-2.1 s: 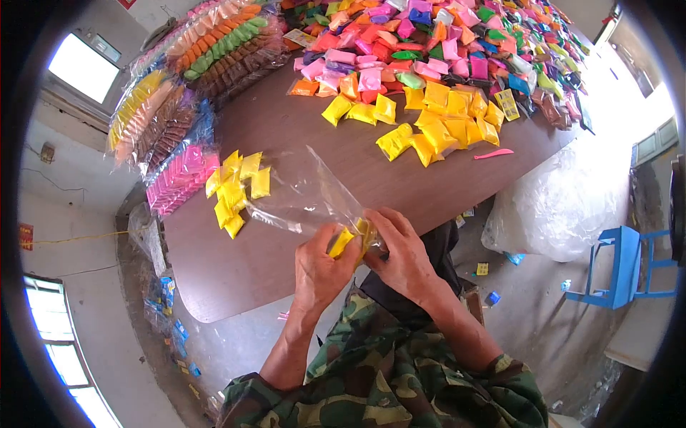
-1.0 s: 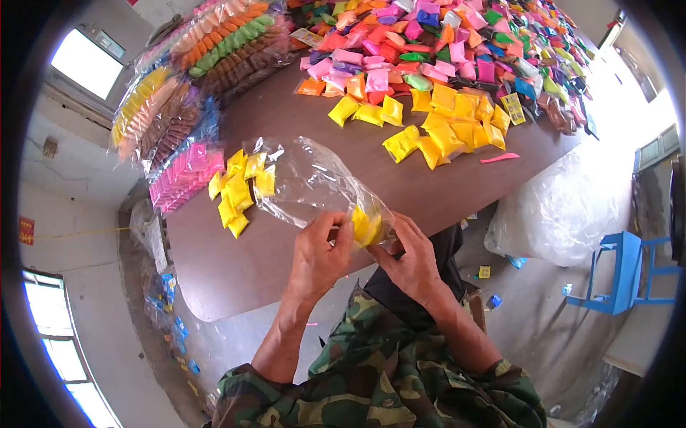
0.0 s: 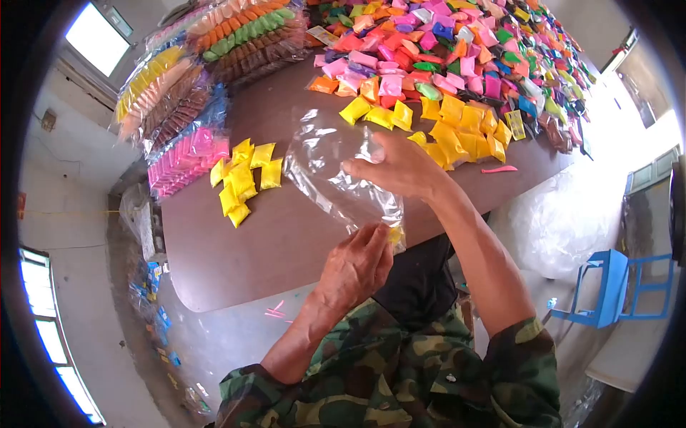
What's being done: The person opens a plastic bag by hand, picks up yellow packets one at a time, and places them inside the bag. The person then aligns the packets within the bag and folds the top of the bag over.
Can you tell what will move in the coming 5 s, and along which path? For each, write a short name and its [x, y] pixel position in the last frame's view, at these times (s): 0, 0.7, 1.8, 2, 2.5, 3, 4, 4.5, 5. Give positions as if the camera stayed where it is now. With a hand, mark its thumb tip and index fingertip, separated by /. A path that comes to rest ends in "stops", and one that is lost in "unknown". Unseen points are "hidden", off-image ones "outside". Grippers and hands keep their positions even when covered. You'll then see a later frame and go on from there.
clear plastic bag: [341, 177] [311, 189] [331, 161] [332, 154] [338, 174] [336, 174] [331, 163] stops
yellow packets: [393, 235] [370, 221] [375, 208] [383, 212] [381, 217] [382, 218] stops
yellow packets: [235, 210] [235, 210] [235, 210] [235, 210] [235, 210] [235, 210] [239, 226] [343, 186] [359, 202]
left hand: [386, 250]/[388, 229] [355, 229]/[359, 211] [373, 216]/[368, 198] [378, 224]/[371, 205] [379, 237]/[369, 206] [289, 214]/[275, 200] [240, 233]/[226, 213] [355, 198]/[334, 170] [361, 215]/[356, 187]
right hand: [353, 168]/[374, 145] [359, 167]/[353, 152] [378, 233]/[392, 189] [376, 233]/[391, 189] [372, 230]/[387, 196] stops

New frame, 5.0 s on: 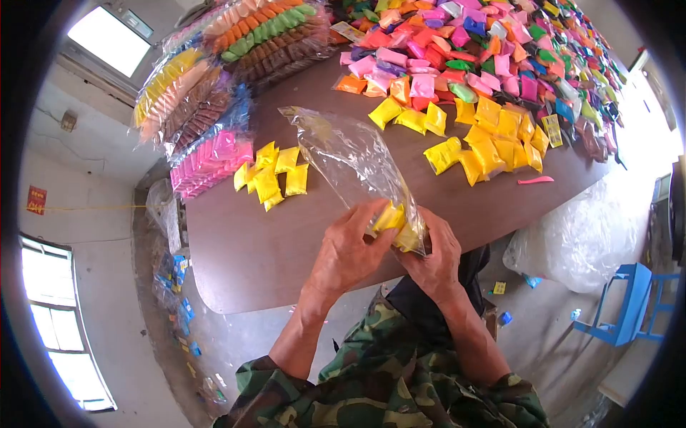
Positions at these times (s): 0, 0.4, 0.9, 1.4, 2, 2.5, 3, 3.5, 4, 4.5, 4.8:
yellow packets: [388, 218] [390, 219] [385, 215] [386, 216] [397, 221] [408, 217] stops
yellow packets: [267, 188] [267, 188] [267, 188] [267, 188] [267, 188] [267, 188] [264, 185] [278, 228] [280, 243] [286, 262] [332, 219]
left hand: [390, 230]/[385, 201] [389, 236]/[384, 202] [378, 236]/[376, 203] [380, 233]/[376, 208] [389, 238]/[381, 210] [394, 247]/[388, 215] [269, 188]/[250, 178] [282, 238]/[267, 216] [277, 235]/[271, 227] [288, 254]/[277, 244] [328, 210]/[316, 200]
right hand: [396, 245]/[416, 211] [397, 245]/[415, 210] [396, 244]/[416, 210] [396, 245]/[416, 210] [403, 242]/[415, 206] [393, 221]/[413, 200] [395, 223]/[417, 203] stops

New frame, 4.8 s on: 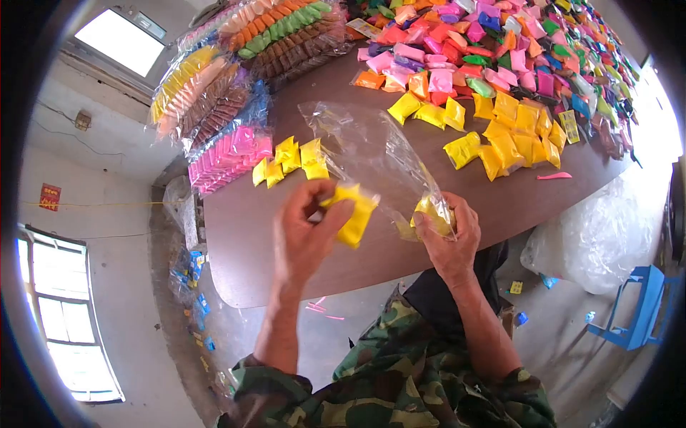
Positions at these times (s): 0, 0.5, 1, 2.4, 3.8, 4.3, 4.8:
yellow packets: [353, 212] [405, 194] [406, 199] [406, 199] [392, 195] [400, 190] [408, 197]
left hand: [348, 203]/[336, 192] [409, 207]/[392, 181] [404, 219]/[403, 182] [396, 208]/[409, 178] [389, 202]/[370, 168] [398, 204]/[390, 172] [406, 208]/[403, 176]

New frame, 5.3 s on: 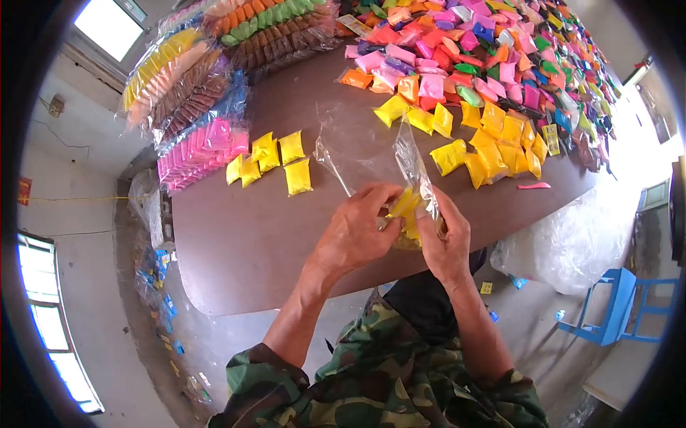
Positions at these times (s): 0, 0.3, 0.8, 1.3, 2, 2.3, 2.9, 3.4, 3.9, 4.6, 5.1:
yellow packets: [295, 163] [295, 163] [295, 163] [295, 163] [297, 159] [299, 233] [294, 256] [302, 267] [283, 250] [284, 255] [341, 190]
left hand: [398, 221]/[399, 189] [396, 222]/[399, 193] [400, 223]/[403, 190] [392, 225]/[392, 180] [315, 174]/[297, 152] [313, 250]/[299, 226] [291, 242]/[275, 231] [317, 275]/[291, 254] [298, 260]/[283, 236] [287, 265]/[273, 241] [351, 204]/[326, 178]
right hand: [418, 212]/[425, 187] [404, 210]/[418, 189] [389, 258]/[389, 229] [399, 243]/[395, 208] [398, 243]/[395, 212] stops

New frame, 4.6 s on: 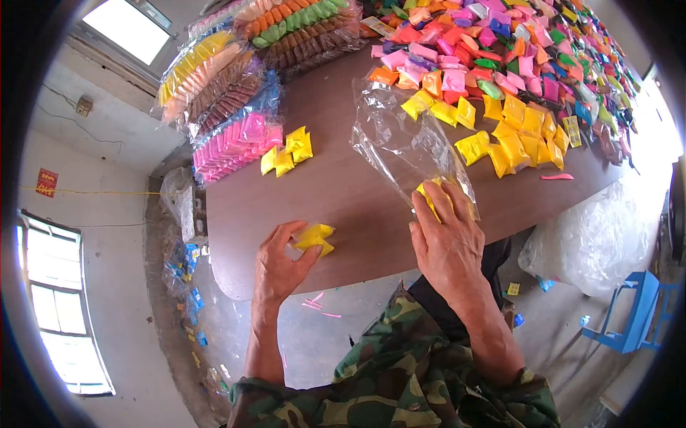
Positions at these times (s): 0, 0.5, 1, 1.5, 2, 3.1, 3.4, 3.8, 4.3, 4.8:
clear plastic bag: [411, 150] [412, 150] [413, 148] [419, 164] [415, 158] [414, 159] [416, 159] [417, 160] [424, 166] [425, 176]
yellow packets: [314, 239] [367, 173] [410, 166] [413, 167] [419, 169] [419, 172] [420, 171] [420, 172] stops
yellow packets: [298, 146] [298, 146] [298, 146] [298, 146] [298, 146] [323, 188] [326, 192] [327, 205] [377, 136] [401, 151]
left hand: [316, 248]/[304, 224] [378, 185]/[355, 161] [422, 176]/[399, 159] [420, 181]/[405, 160] [420, 185]/[411, 159] [337, 209]/[320, 194] [322, 190]/[306, 180] [332, 203]/[319, 182] [385, 136]/[367, 120] [406, 162]/[392, 141]
right hand: [417, 226]/[419, 197] [420, 227]/[420, 197] [421, 226]/[425, 191] [481, 171]/[469, 166] [459, 160]/[433, 162] [473, 163]/[450, 160] [472, 163]/[449, 159] [470, 165]/[450, 162] [465, 162]/[442, 162] [455, 150]/[435, 161]

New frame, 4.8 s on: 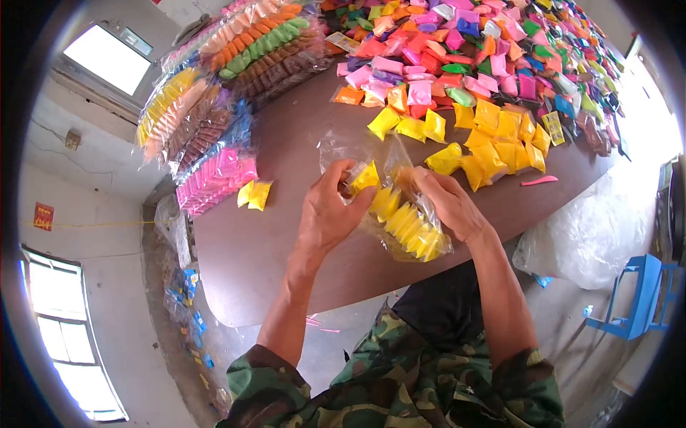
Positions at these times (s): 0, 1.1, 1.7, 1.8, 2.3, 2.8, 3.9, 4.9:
yellow packets: [429, 246] [431, 245] [429, 244] [430, 245] [430, 246] [429, 247] [438, 259] [438, 258]
yellow packets: [364, 179] [368, 180] [363, 180] [364, 183] [365, 182] [368, 186] [380, 194] [378, 195]
yellow packets: [254, 195] [254, 195] [254, 195] [254, 195] [254, 195] [254, 195] [254, 195] [275, 205]
left hand: [370, 190]/[355, 169] [358, 196]/[358, 165] [359, 190]/[358, 164] [363, 191]/[362, 165] [364, 187]/[353, 170] [364, 188]/[358, 176] [325, 186]/[317, 172] [269, 202]/[255, 206]
right hand: [418, 172]/[402, 183] [395, 151]/[378, 158] [400, 147]/[378, 160] [400, 148]/[377, 161] [405, 146]/[379, 161] [406, 150]/[379, 165] [421, 144]/[387, 158] [428, 143]/[391, 156]

